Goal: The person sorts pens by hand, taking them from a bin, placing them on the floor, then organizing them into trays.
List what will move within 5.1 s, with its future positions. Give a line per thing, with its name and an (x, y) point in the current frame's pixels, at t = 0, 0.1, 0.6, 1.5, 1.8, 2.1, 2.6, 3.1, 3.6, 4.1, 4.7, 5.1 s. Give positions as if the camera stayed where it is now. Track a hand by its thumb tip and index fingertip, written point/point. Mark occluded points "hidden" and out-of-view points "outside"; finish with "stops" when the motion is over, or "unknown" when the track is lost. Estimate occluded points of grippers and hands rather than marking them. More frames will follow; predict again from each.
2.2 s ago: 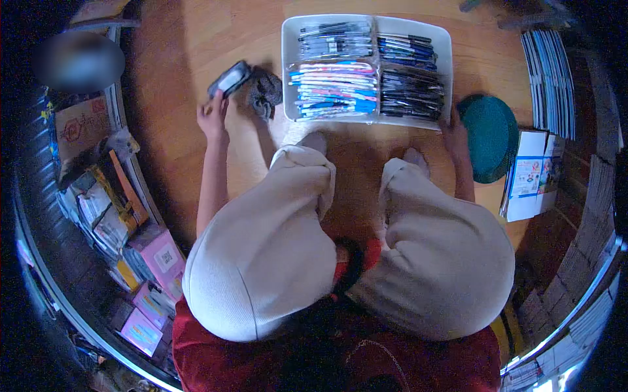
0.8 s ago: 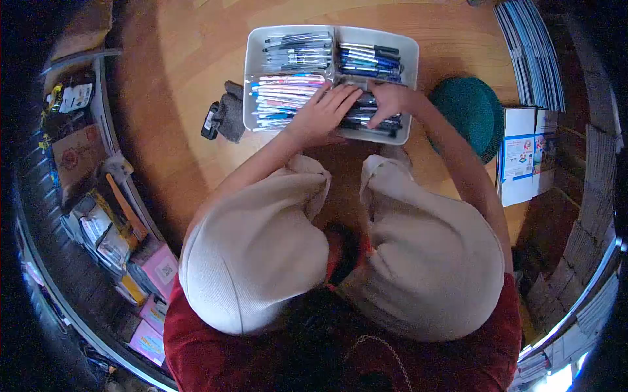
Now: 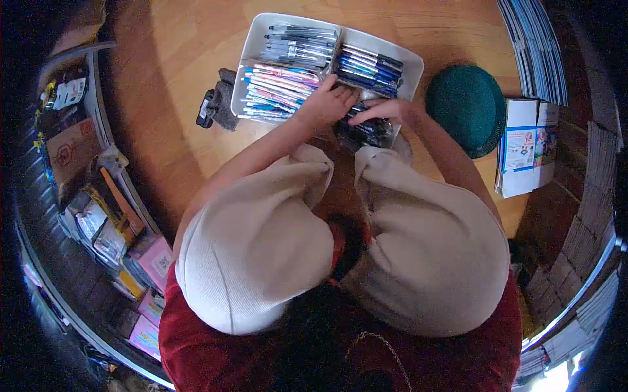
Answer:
white divided bin: (329, 76) (329, 78) (330, 84) (330, 84) (330, 84) (330, 84) (331, 81) (332, 79) (331, 74) (315, 73) stops
bunch of black pens: (365, 127) (364, 132) (361, 139) (476, 133) (473, 122) (470, 112) stops
bunch of pink, white and blue pens: (278, 92) (278, 92) (278, 92) (278, 92) (278, 92) (278, 92) (286, 97) (287, 102) (290, 101) (287, 107) (285, 110) (280, 112)
left hand: (341, 111)/(357, 93) (339, 117)/(350, 100) (335, 124)/(350, 110) (477, 118)/(497, 121) (476, 118)/(494, 118) (347, 68)/(376, 63) (274, 124)/(285, 70) (267, 124)/(291, 67) (270, 122)/(283, 74) (288, 131)/(280, 85) (288, 127)/(291, 105) (288, 124)/(289, 114)
right hand: (353, 123)/(351, 116) (351, 123)/(344, 119) (350, 126)/(345, 128) (487, 131)/(485, 119) (487, 123)/(493, 111) (502, 126)/(507, 116) (366, 135)/(369, 131) (348, 160)/(347, 133) (361, 145)/(355, 124) (361, 130)/(352, 113) (296, 122)/(277, 144) (294, 108)/(267, 131)

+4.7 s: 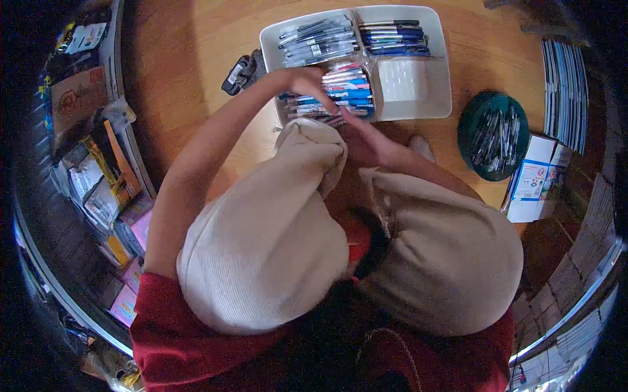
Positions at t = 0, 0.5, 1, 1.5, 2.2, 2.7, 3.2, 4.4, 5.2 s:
bunch of pink, white and blue pens: (334, 94) (333, 95) (329, 103) (346, 107) (506, 141) (503, 137) (498, 134) stops
left hand: (332, 112)/(334, 90) (342, 110)/(335, 99) (327, 120)/(335, 100) (342, 130)/(351, 92) (510, 143)/(505, 126) (501, 136)/(488, 107) (499, 154)/(487, 107) (497, 142)/(492, 114) (499, 147)/(503, 117)
right hand: (344, 109)/(316, 127) (349, 94)/(310, 111) (333, 104)/(312, 115) (348, 115)/(332, 108) (517, 143)/(513, 141) (535, 149)/(528, 149) (520, 141)/(508, 136) (528, 146)/(525, 144) (507, 145)/(525, 134)

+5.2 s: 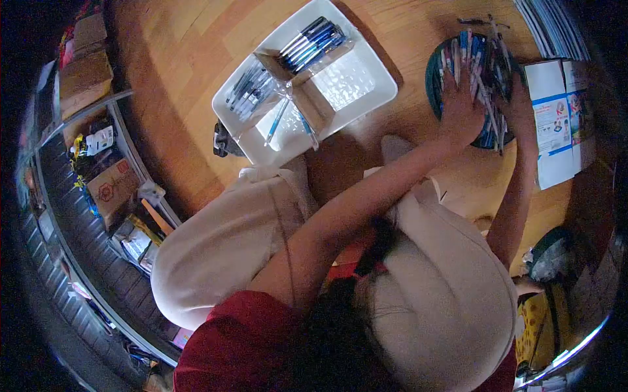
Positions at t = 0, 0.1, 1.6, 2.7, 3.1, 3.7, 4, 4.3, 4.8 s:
light blue and white pen: (277, 122) (277, 122) (278, 117) (273, 89) (476, 106) hidden hidden hidden hidden
black pen: (473, 22) (473, 22) (493, 9) (517, 64) hidden hidden hidden hidden hidden
left hand: (477, 102)/(463, 63) (479, 105)/(462, 64) (273, 121)/(276, 113) (272, 104)/(271, 96) (472, 112)/(468, 104) (231, 101)/(227, 95) (251, 90)/(238, 77) (260, 92)/(242, 81) (255, 88)/(243, 80)
right hand: (495, 94)/(511, 68) (493, 92)/(509, 69) outside (518, 76)/(522, 75) (481, 99)/(475, 96) (512, 90)/(515, 82) (484, 84)/(481, 76) (399, 83)/(394, 79) (362, 85)/(359, 83)

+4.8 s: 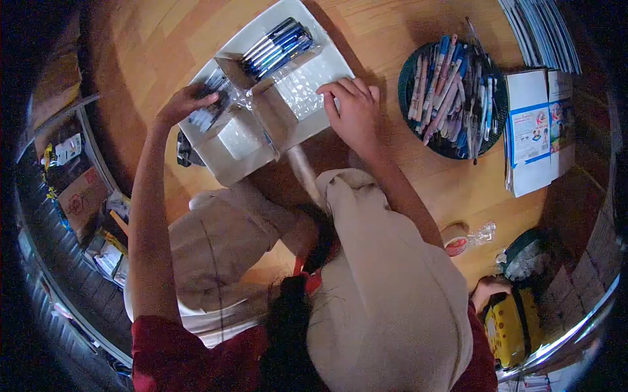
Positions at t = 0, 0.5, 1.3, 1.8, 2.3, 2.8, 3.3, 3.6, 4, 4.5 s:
white divided bin: (263, 94) (278, 108) (286, 114) (285, 114) (294, 114) (300, 123) stops
bunch of clear grey pens: (210, 101) (227, 126) (234, 138) (234, 141) (238, 147) (260, 163) (260, 179) (255, 184) (249, 186) (247, 185)
left hand: (216, 98)/(205, 87) (235, 130)/(231, 112) (241, 154)/(238, 125) (242, 155)/(242, 129) (247, 159)/(245, 134) (272, 167)/(278, 153) (265, 175)/(279, 167) (273, 163)/(289, 161) (260, 172)/(281, 168) (254, 177)/(273, 173)
right hand: (329, 95)/(325, 92) (343, 88)/(339, 84) (353, 85)/(350, 80) (354, 84)/(349, 81) (330, 107)/(326, 103) (269, 168)/(294, 182) (277, 162)/(283, 164) (260, 173)/(263, 171) (265, 170)/(269, 161) (265, 173)/(267, 152)

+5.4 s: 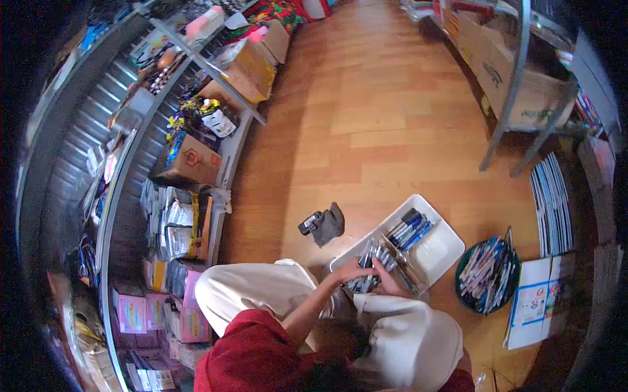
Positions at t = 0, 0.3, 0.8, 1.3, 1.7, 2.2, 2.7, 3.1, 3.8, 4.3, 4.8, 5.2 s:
bunch of clear grey pens: (373, 266) (370, 267) (373, 265) (373, 269) (377, 266) (426, 265) (495, 271) (495, 268) (496, 271) (497, 274) (490, 275) (490, 275)
left hand: (376, 273)/(373, 266) (374, 272)/(364, 264) (377, 272)/(370, 261) (377, 282)/(374, 261) (384, 277)/(370, 261) (437, 278)/(427, 255) (500, 280)/(490, 256) (497, 278)/(489, 248) (501, 280)/(502, 257) (496, 280)/(498, 255) (390, 244)/(392, 241) (373, 259)/(373, 253)
right hand: (376, 260)/(365, 265) (378, 258)/(369, 257) (376, 265)/(372, 261) (376, 266)/(371, 262) (378, 264)/(377, 262) (433, 263)/(430, 259) (503, 267)/(506, 274) (503, 271)/(510, 277) (505, 277)/(519, 273) (511, 282)/(520, 280) (514, 286)/(522, 284) (516, 285)/(525, 285)

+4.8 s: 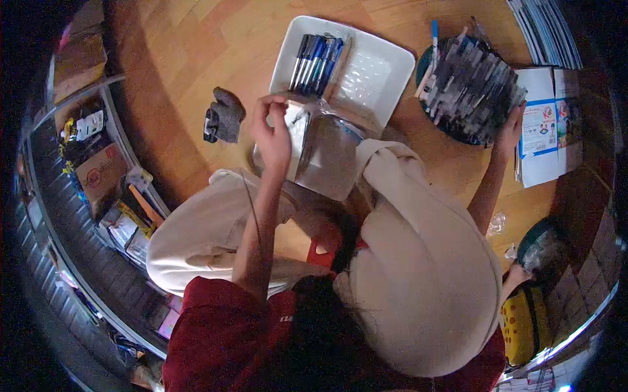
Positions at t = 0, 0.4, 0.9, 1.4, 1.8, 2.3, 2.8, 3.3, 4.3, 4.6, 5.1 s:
blue and white pen: (350, 130) (350, 130) (354, 133) (362, 136) (486, 92) hidden hidden hidden hidden hidden hidden
left hand: (284, 107)/(287, 100) (292, 125)/(288, 118) (338, 142)/(340, 137) (347, 140)/(338, 132) (463, 125)/(470, 81) (427, 112)/(442, 93) (320, 61)/(299, 66) (329, 54)/(312, 73) (334, 68)/(316, 79) (335, 70)/(325, 83) (323, 74)/(319, 77)
right hand: (516, 107)/(524, 103) (518, 107)/(529, 105) (524, 118)/(530, 116) (526, 126)/(530, 118) (504, 118)/(503, 99) (508, 107)/(509, 113) (508, 108)/(516, 105) (397, 101)/(406, 102) (380, 112)/(396, 99) (380, 115)/(396, 99) (377, 106)/(394, 97)

